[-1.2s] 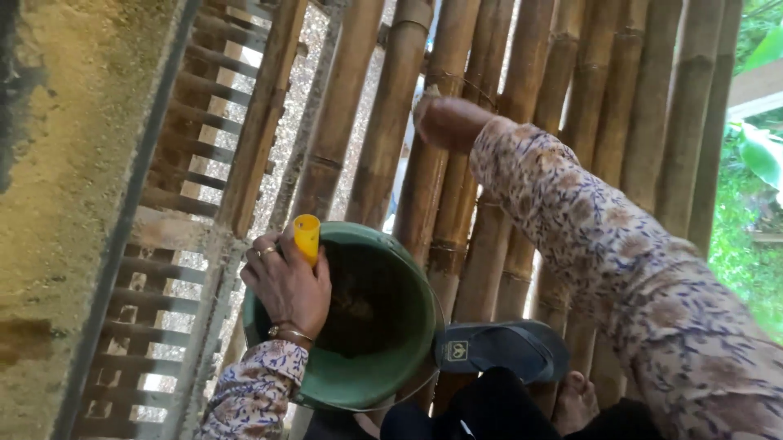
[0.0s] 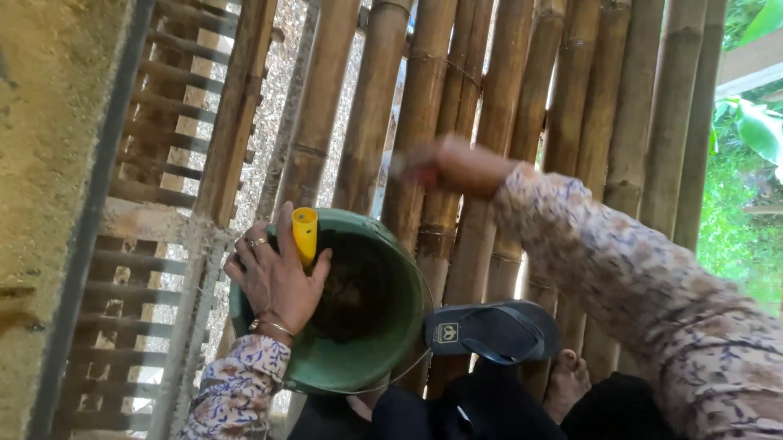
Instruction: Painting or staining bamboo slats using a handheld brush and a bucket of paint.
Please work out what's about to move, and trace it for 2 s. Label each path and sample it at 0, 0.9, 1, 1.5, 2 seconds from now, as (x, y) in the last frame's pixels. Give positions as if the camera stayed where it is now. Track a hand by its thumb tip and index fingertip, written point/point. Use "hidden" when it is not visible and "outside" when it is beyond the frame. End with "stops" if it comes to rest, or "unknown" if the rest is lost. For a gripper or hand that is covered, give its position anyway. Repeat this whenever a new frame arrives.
paintbrush with red handle: (409, 170) (433, 262) (446, 208) (447, 123) (453, 120)
left hand: (325, 255)/(283, 209) (326, 283)/(273, 238) (338, 279)/(294, 226) (321, 265)/(281, 245) (317, 262)/(275, 240)
right hand: (409, 203)/(412, 199) (451, 279)/(444, 272) (455, 238)/(453, 237) (440, 119)/(438, 121) (463, 115)/(473, 126)

